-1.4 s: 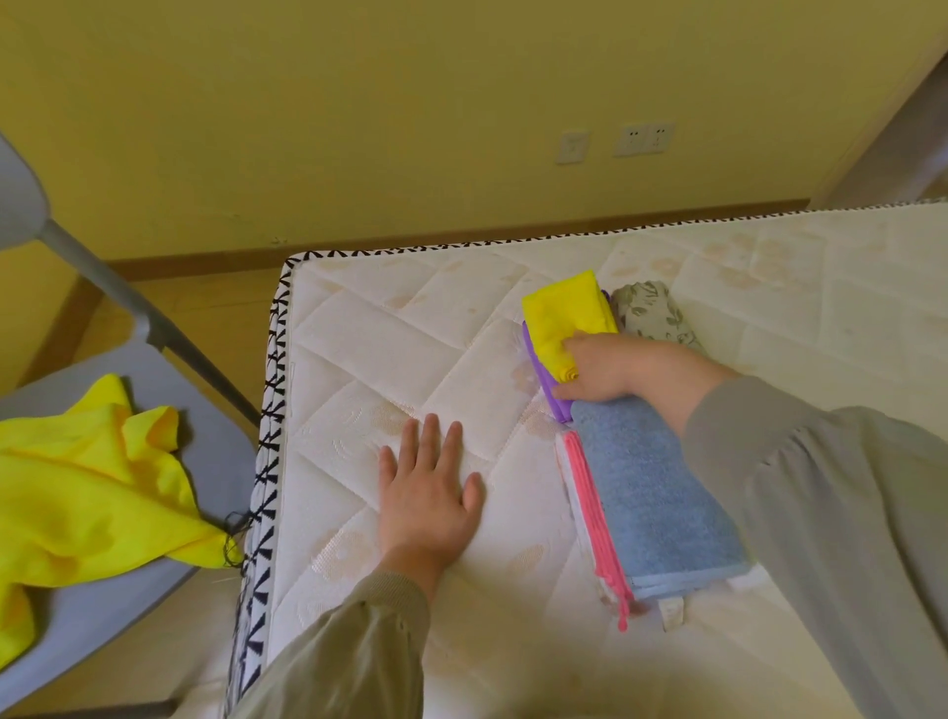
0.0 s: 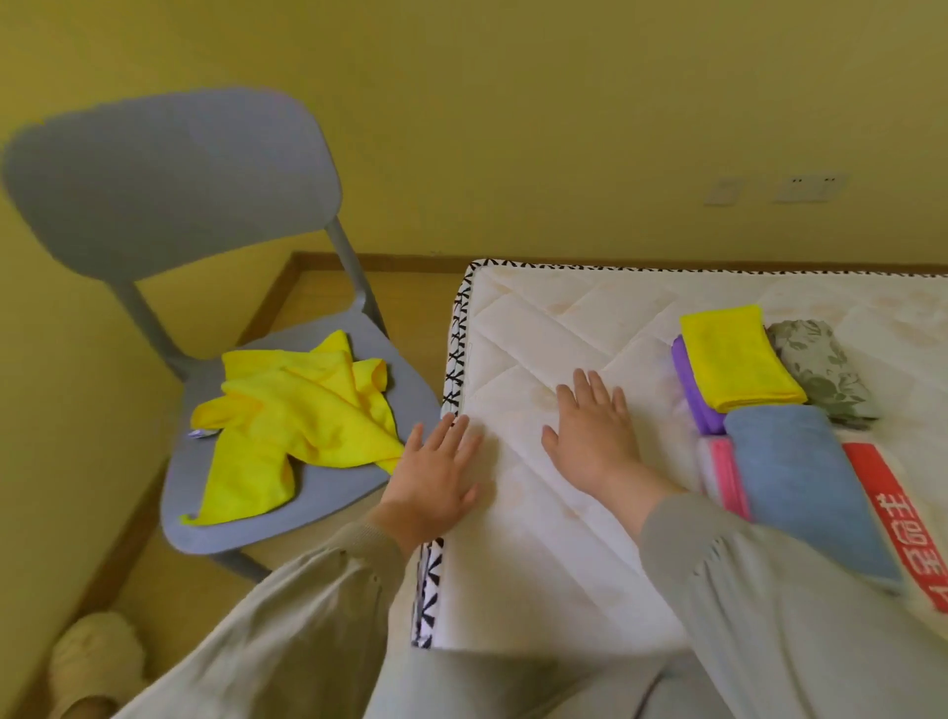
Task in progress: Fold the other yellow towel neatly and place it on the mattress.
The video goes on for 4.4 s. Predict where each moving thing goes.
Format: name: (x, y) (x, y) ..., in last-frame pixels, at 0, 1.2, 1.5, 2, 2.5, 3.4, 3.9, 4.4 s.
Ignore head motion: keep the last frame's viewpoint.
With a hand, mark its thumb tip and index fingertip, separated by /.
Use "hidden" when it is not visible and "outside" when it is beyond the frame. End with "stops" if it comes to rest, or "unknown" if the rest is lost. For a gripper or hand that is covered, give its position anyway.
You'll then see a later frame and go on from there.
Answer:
yellow towel: (318, 403) (302, 393) (326, 365) (375, 370) (468, 434) (502, 449) (513, 460) (523, 423)
left hand: (481, 477)/(479, 420) (324, 423)/(328, 431) (280, 354)/(282, 373) (288, 201)/(271, 253) (237, 325)/(194, 300) (59, 241)/outside (320, 297)/(327, 301) (393, 275)/(402, 280)
right hand: (545, 418)/(561, 379) (377, 417)/(379, 409) (348, 322)/(341, 314) (421, 115)/(415, 110) outside outside (753, 272)/(734, 269) (671, 254)/(653, 255)

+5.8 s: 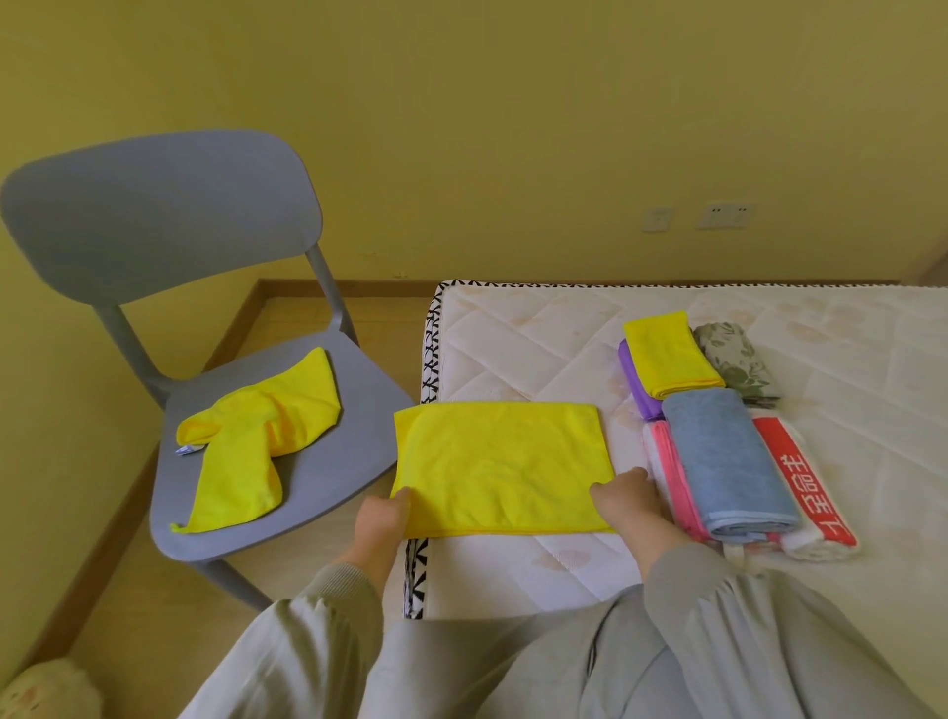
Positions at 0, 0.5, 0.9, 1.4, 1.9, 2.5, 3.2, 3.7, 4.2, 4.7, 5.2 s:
yellow towel: (504, 467) (510, 471) (509, 474) (509, 476) (519, 476) (517, 475) (508, 445) (535, 452) (378, 516) (344, 456) (448, 427)
left hand: (404, 490)/(391, 505) (407, 507)/(395, 467) (454, 451)/(453, 406) (492, 448)/(485, 410) (469, 443)/(436, 413) (497, 480)/(480, 438) (478, 390)/(451, 344) (451, 260)/(457, 274) (255, 36)/(242, 176) (95, 50)/(165, 163) (143, 161)/(166, 122)
right hand: (603, 493)/(627, 488) (626, 493)/(639, 477) (537, 459)/(545, 416) (511, 449)/(515, 414) (579, 436)/(600, 408) (588, 450)/(610, 459) (536, 372)/(524, 351) (504, 285)/(480, 240) (454, 297)/(485, 291) (588, 334)/(603, 332) (644, 188)/(652, 185)

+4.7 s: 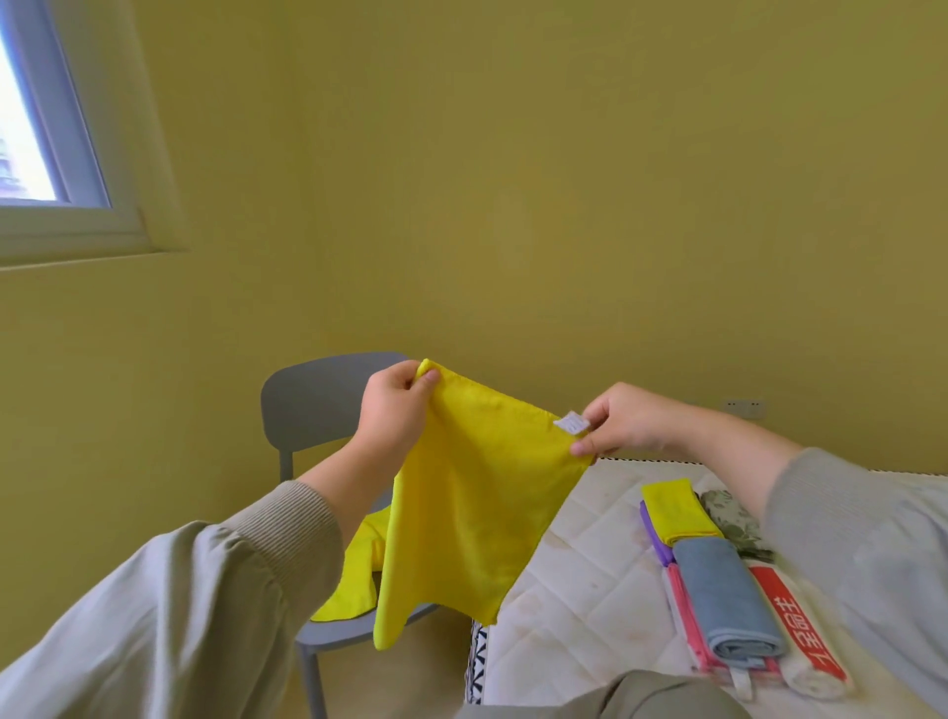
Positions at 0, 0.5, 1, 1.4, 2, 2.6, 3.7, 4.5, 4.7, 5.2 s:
yellow towel: (474, 497) (514, 492) (511, 508) (506, 497) (507, 503) (536, 559) (538, 582) (536, 591) (535, 596) (529, 600)
left hand: (429, 367)/(431, 392) (430, 392)/(443, 384) (427, 392)/(443, 383) (433, 387)/(436, 382) (431, 395)/(438, 401) (467, 449)/(465, 451) (488, 586)/(497, 579) (507, 583)/(510, 559) (525, 585)/(522, 555) (471, 566)/(468, 548)
right hand: (569, 454)/(576, 454) (592, 401)/(594, 401) (593, 400)/(594, 404) (593, 399)/(591, 400) (578, 401)/(583, 404) (587, 454)/(596, 462) (594, 595)/(593, 584) (566, 573)/(564, 555) (539, 580)/(539, 551) (538, 594)/(542, 560)

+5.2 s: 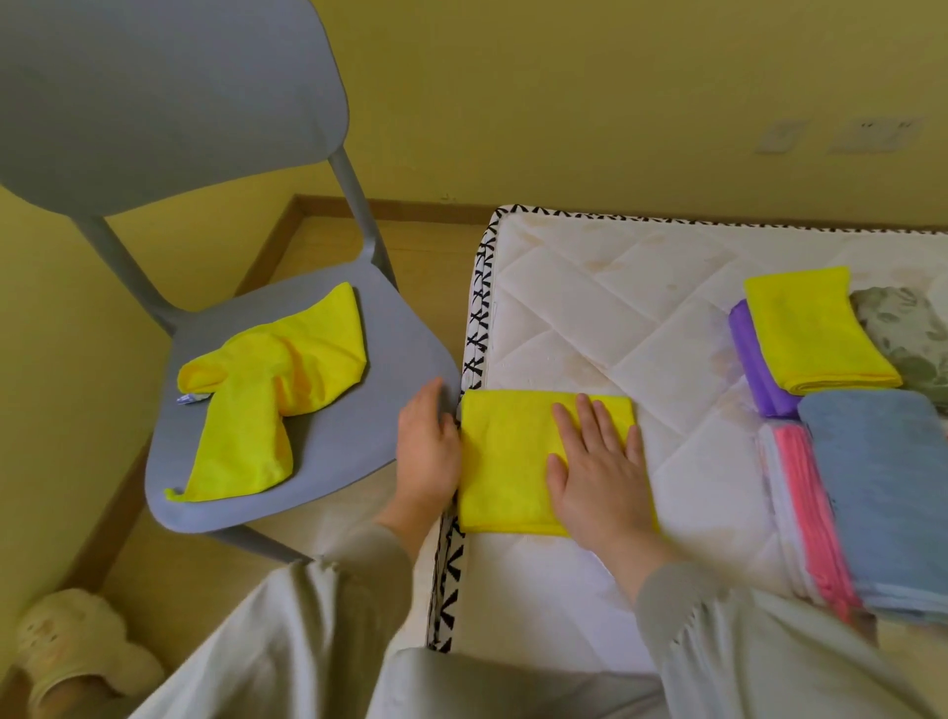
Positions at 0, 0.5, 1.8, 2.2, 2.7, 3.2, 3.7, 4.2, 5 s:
yellow towel: (536, 463) (542, 463) (542, 463) (550, 462) (561, 462) (560, 446) (568, 475) (546, 455) (549, 480)
left hand: (444, 413)/(441, 380) (479, 399)/(485, 384) (458, 385)/(470, 376) (539, 440)/(529, 393) (537, 445)/(525, 394) (529, 410)/(503, 338) (546, 408)/(565, 400) (508, 370)/(518, 373) (490, 441)/(480, 448)
right hand: (552, 453)/(561, 400) (553, 454)/(561, 400) (553, 453)/(562, 403) (571, 437)/(577, 394) (613, 422)/(638, 427) (584, 408)/(606, 401) (617, 333)/(615, 351) (673, 409)/(618, 409) (604, 452)/(627, 454)

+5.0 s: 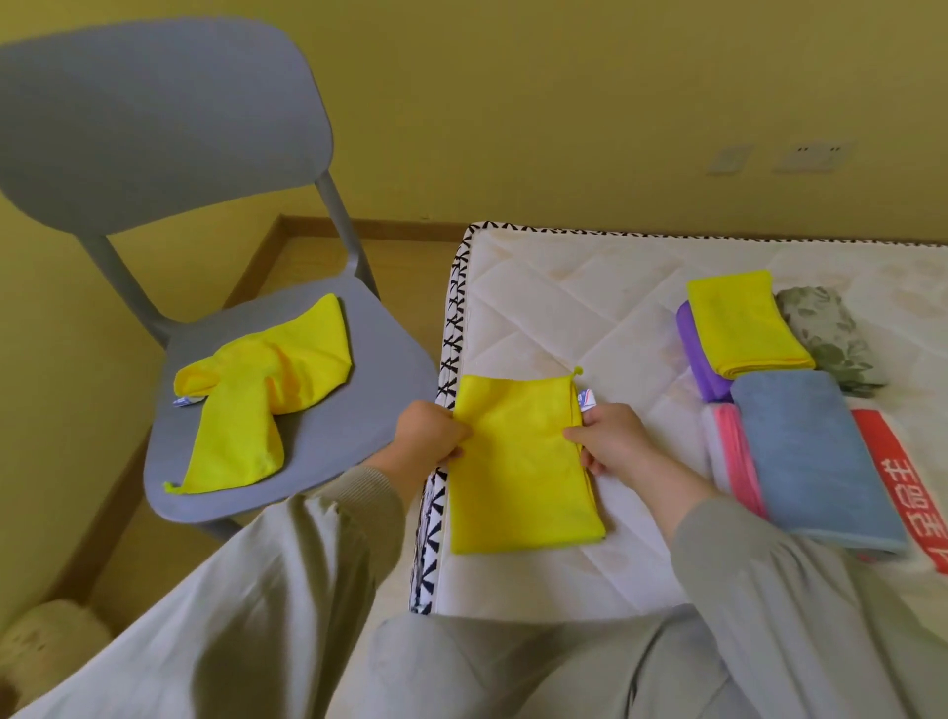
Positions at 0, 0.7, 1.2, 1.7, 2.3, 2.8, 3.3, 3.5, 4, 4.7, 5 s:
yellow towel: (518, 463) (521, 448) (525, 469) (525, 474) (528, 477) (533, 482) (535, 484) (533, 484) (540, 480) (638, 409) (665, 341)
left hand: (465, 430)/(456, 436) (460, 429)/(466, 427) (450, 455)/(465, 443) (472, 464)/(443, 438) (483, 495)/(496, 462) (506, 459)/(500, 433) (523, 483)/(512, 429) (521, 486)/(509, 432) (513, 487)/(503, 431) (547, 409)/(533, 391) (614, 435)/(592, 399)
right hand: (567, 437)/(586, 436) (569, 434)/(566, 423) (572, 462)/(572, 441) (601, 467)/(578, 446) (577, 497)/(584, 474) (578, 500)/(581, 480) (538, 492)/(544, 437) (539, 494)/(549, 437) (550, 460)/(566, 465) (658, 415)/(650, 404) (702, 348)/(690, 328)

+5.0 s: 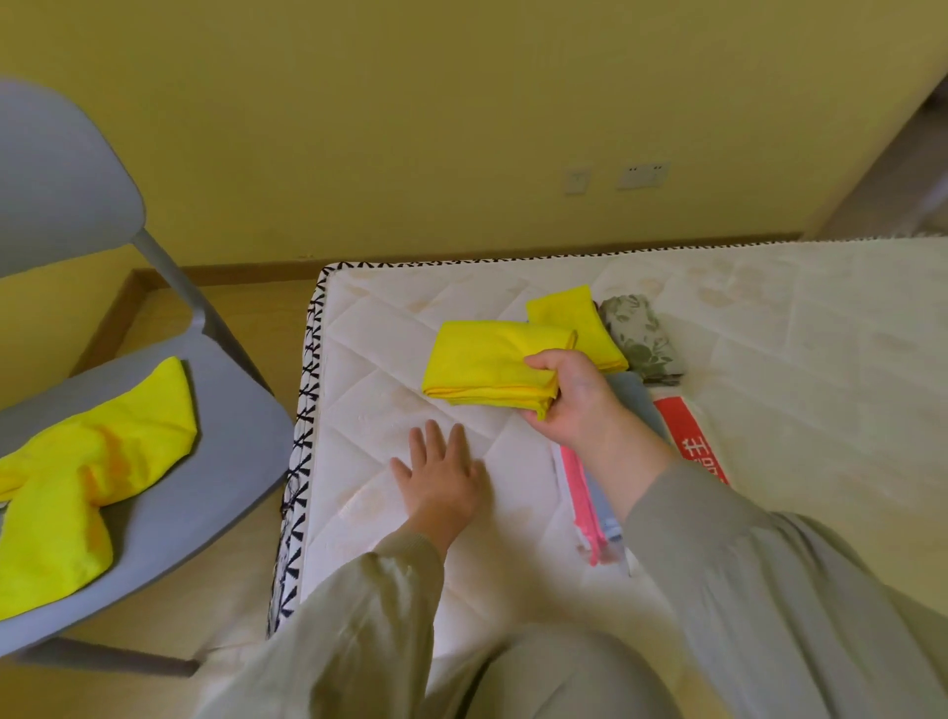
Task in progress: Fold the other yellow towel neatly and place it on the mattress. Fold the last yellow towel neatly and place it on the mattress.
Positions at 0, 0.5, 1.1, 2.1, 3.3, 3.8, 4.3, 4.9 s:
yellow towel: (496, 363) (573, 287) (566, 322) (560, 335) stops
yellow towel: (71, 474) (71, 474) (71, 474) (71, 474) (135, 434) (251, 453) (301, 406) (198, 368)
left hand: (473, 456)/(454, 424) (484, 455)/(477, 416) (484, 455)/(477, 415) (431, 472)/(436, 436) (83, 465)/(77, 475) outside unknown
right hand: (518, 367)/(510, 350) (593, 326)/(568, 285) (548, 341)/(559, 331) (464, 395)/(480, 361) (143, 488)/(125, 471) (35, 364)/(12, 420) outside outside/(203, 95)

